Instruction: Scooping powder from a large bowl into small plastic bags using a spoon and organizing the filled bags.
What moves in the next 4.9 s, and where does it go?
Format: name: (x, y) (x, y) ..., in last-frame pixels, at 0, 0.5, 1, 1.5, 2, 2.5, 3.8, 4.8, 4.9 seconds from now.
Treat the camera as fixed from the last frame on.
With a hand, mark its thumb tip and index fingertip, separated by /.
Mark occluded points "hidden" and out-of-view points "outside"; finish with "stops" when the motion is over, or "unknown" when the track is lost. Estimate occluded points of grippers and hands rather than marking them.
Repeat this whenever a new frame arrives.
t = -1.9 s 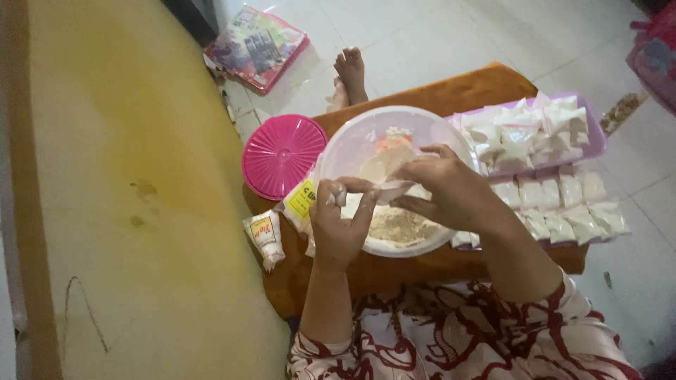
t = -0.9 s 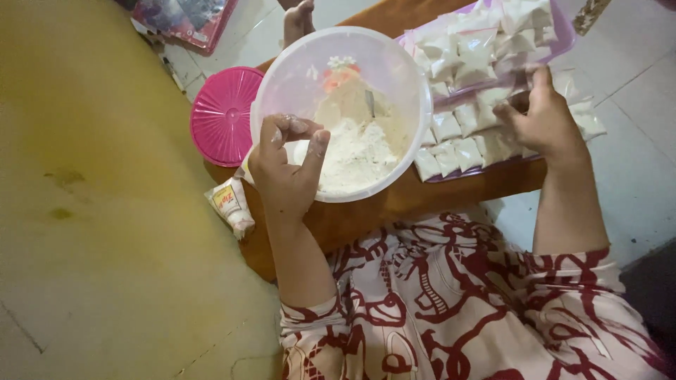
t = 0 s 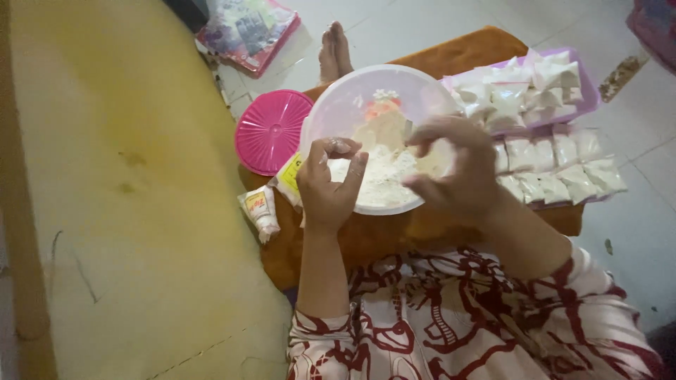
small clear zip bag: hidden hidden hidden hidden (310, 205) (309, 203) (330, 172) (362, 147) (363, 146)
left hand: (361, 150)/(346, 152) (262, 190)/(249, 190) (311, 218)/(308, 199) (305, 215)/(310, 206) (309, 208)/(312, 201) (308, 208)/(302, 206) (293, 173)/(285, 172) (344, 134)/(337, 124) (343, 134)/(338, 125)
right hand: (397, 168)/(424, 130) (371, 156)/(375, 140) (368, 156)/(372, 145) (365, 159)/(368, 146) (364, 160)/(368, 146) (365, 159)/(367, 148) (372, 140)/(376, 123) (382, 126)/(380, 96) (381, 125)/(380, 98)

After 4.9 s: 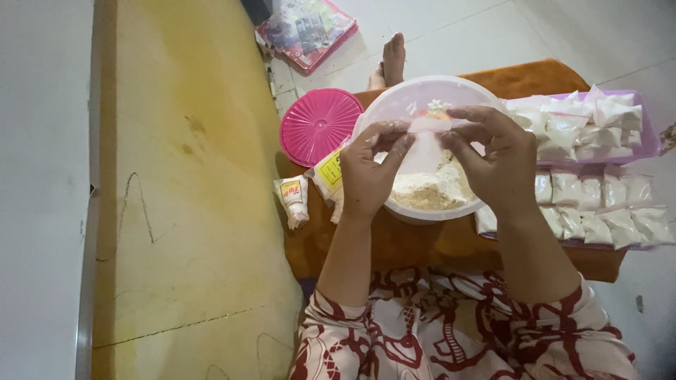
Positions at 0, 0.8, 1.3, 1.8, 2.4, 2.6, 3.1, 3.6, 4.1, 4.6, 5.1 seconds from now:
small clear zip bag: (425, 151) (417, 153) (421, 143) (424, 147) (424, 151) (422, 151) (411, 150) (403, 144) stops
long metal spoon: hidden hidden hidden hidden hidden hidden (454, 149) (444, 139) (436, 132) (429, 126) (436, 125)
left hand: (409, 137)/(404, 127) (412, 139)/(406, 132) (406, 137)/(399, 118) (437, 164)/(416, 122) (438, 170)/(421, 140) (435, 165)/(419, 139) (433, 160)/(402, 135) (430, 155)/(399, 130) stops
right hand: (446, 134)/(452, 108) (424, 157)/(423, 150) (440, 143)/(440, 146) (446, 146)/(432, 158) (443, 153)/(421, 151) (437, 159)/(415, 147) (470, 133)/(445, 122) (460, 154)/(463, 154) (439, 128)/(440, 125) (446, 127)/(447, 127) (455, 113)/(453, 106)

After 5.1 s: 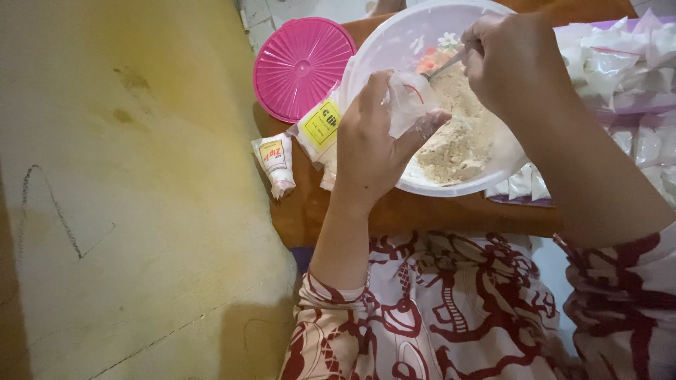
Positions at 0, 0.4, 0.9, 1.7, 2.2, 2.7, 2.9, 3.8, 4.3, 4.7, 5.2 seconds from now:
small clear zip bag: (408, 102) (407, 102) (411, 104) (430, 109) (412, 112) (412, 107) (404, 109) (397, 113) (398, 110) (396, 108) (407, 111)
long metal spoon: (448, 64) (450, 63) (456, 51) (538, 51) (517, 87) (538, 52) (482, 67) (440, 80) (443, 78) (442, 78) (493, 38)
left hand: (446, 117)/(401, 81) (445, 119)/(399, 82) (448, 120)/(403, 82) (454, 128)/(412, 90) (446, 124)/(400, 87) (443, 122)/(399, 91) (443, 125)/(409, 98) (442, 134)/(398, 94) (437, 127)/(405, 97) (436, 127)/(402, 94) (444, 131)/(402, 96)
right hand: (474, 47)/(472, 37) (478, 45)/(474, 34) (511, 28)/(494, 19) (669, 12)/outside (610, 90)/(600, 122) (665, 60)/(645, 39) (531, 38)/(522, 25) (461, 61)/(465, 63) (478, 63)/(470, 47) (469, 66)/(465, 45) outside

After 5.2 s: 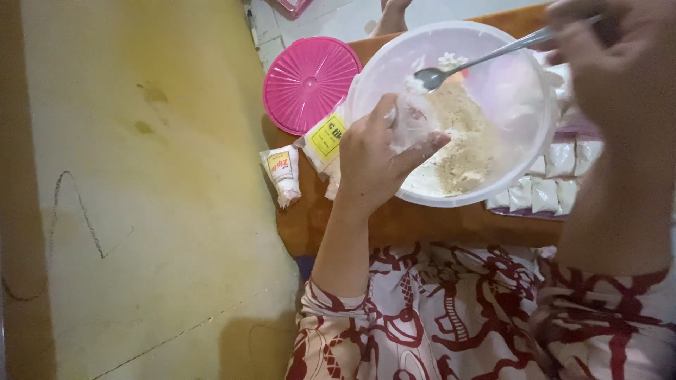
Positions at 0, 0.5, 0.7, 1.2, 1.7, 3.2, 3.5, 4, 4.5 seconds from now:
small clear zip bag: (412, 120) (429, 122) (429, 123) (411, 119) (394, 126) (398, 126) (409, 126) (433, 131) (430, 129)
long metal spoon: (494, 54) (537, 68) (515, 98) (549, 59) (450, 86) (460, 86) (533, 84) (562, 88) (491, 142)
right hand: (568, 19)/(562, 9) outside/(656, 15) (610, 75)/(601, 79) (652, 79)/(637, 67) (484, 83)/(474, 71) (507, 74)/(497, 53) (616, 70)/(614, 57) outside/(655, 59) (564, 141)/(569, 142)

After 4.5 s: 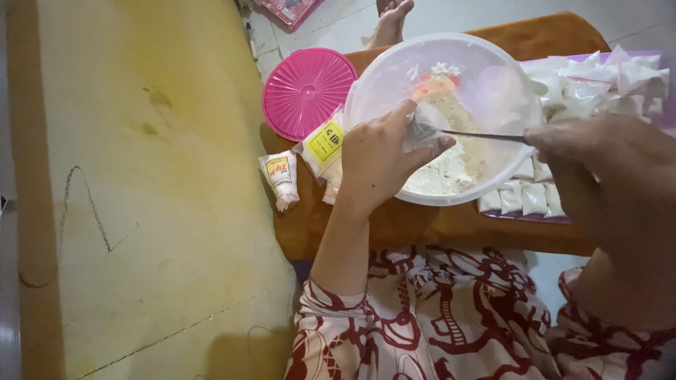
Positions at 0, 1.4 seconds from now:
small clear zip bag: (425, 126) (399, 126)
long metal spoon: (481, 135) (442, 116)
left hand: (450, 140)/(410, 102) (438, 147)/(402, 115)
right hand: (547, 133)/(551, 132) (465, 107)/(465, 112)

